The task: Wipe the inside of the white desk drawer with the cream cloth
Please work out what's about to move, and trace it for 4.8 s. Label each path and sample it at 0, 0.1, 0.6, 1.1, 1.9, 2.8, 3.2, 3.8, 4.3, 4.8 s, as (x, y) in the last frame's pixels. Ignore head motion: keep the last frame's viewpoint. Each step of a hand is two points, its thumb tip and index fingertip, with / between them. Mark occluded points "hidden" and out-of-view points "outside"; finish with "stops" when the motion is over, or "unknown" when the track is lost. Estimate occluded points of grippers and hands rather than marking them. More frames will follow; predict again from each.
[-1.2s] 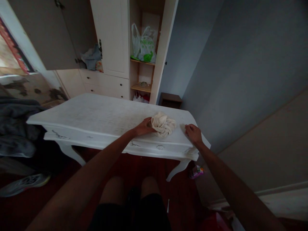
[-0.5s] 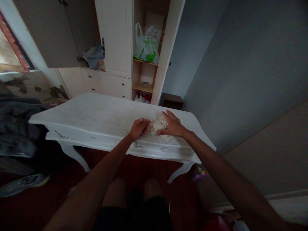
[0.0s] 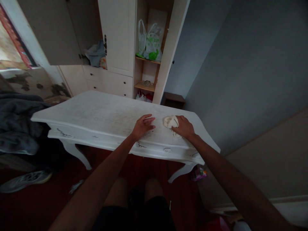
cream cloth: (170, 123) (173, 123) (177, 124) stops
white desk drawer: (167, 150) (167, 150) (167, 150) (167, 150) (167, 150) (167, 150) (167, 150) (167, 160) (165, 182) (165, 186)
left hand: (158, 127)/(153, 118) (155, 121)/(152, 123) (154, 123)/(151, 118) (153, 123)/(151, 120) (152, 123)/(150, 120) (157, 150)/(160, 155) (166, 148)/(171, 153) (169, 168)/(174, 177) (169, 218)/(171, 223) (165, 215)/(172, 212)
right hand: (173, 127)/(174, 118) (174, 128)/(176, 118) (179, 128)/(182, 118) stops

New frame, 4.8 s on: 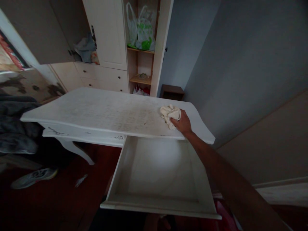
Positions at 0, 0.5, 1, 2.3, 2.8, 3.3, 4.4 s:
cream cloth: (170, 115) (172, 116) (171, 169) (170, 156) (144, 155) (131, 160) (132, 190)
left hand: (158, 202)/(166, 198) (160, 211)/(167, 208) (159, 210)/(163, 221) (160, 208)/(165, 210) (162, 209)/(165, 212) (162, 211)/(167, 212) (163, 210)/(167, 213)
right hand: (172, 118)/(175, 109) (175, 120)/(178, 112) (174, 177)/(174, 156) (171, 142)/(178, 133) (147, 140)/(159, 132) (131, 149)/(134, 134) (143, 197)/(135, 201)

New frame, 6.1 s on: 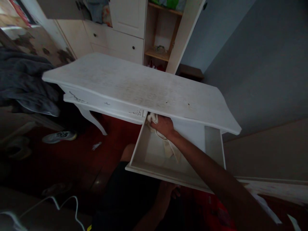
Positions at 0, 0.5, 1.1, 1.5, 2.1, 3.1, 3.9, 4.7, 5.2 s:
cream cloth: (162, 137) (161, 141) (164, 150) (164, 151) (163, 149) (170, 147) (159, 144) (143, 167) (205, 184)
white desk drawer: (178, 153) (177, 152) (178, 150) (178, 148) (179, 149) (177, 152) (177, 150) (170, 150) (165, 150)
right hand: (152, 122)/(154, 118) (148, 128)/(149, 122) (139, 154)/(142, 150) (137, 155)/(141, 146) (142, 146)/(143, 142) (166, 119)/(169, 117) (158, 135)/(158, 123) (149, 179)/(144, 166) (216, 199)/(206, 186)

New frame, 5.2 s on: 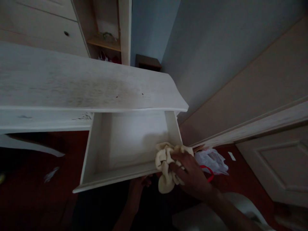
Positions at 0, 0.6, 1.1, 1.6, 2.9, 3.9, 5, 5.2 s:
cream cloth: (168, 164) (165, 135) (163, 132) (160, 142) (152, 137) (157, 143) (154, 136) (153, 135)
right hand: (178, 173)/(168, 166) (170, 131)/(162, 126) (158, 117)/(153, 113) (157, 129)/(157, 122) (159, 121)/(155, 114) (158, 129)/(157, 117) (160, 121)/(160, 116) (160, 119)/(161, 118)

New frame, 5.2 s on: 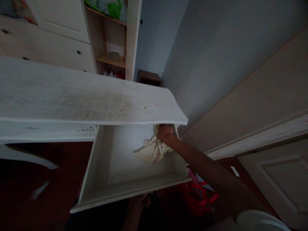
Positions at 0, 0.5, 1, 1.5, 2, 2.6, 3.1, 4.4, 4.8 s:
cream cloth: (154, 148) (155, 157) (156, 170) (100, 193) (101, 176) (119, 139) (120, 142) (162, 168) (163, 143)
white desk drawer: (133, 163) (135, 162) (142, 159) (143, 159) (144, 159) (145, 159) (147, 159) (137, 160) (136, 162)

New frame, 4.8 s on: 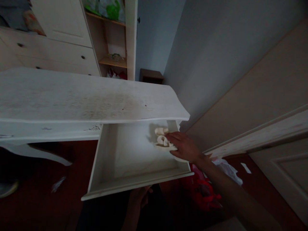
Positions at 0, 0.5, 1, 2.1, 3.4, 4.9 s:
cream cloth: (164, 139) (164, 143) (177, 149) (157, 104) (162, 104) (159, 105)
white desk drawer: (140, 157) (139, 156) (139, 155) (144, 154) (143, 136) (144, 125)
left hand: (146, 183)/(151, 191) (148, 184)/(151, 188) (147, 184)/(151, 186) (147, 187)/(151, 185) (145, 143)/(149, 148) (104, 98)/(106, 97)
right hand: (171, 150)/(163, 138) (171, 151)/(164, 141) (183, 153)/(175, 144) (161, 109)/(160, 100) (166, 106)/(162, 100) (162, 110)/(163, 101)

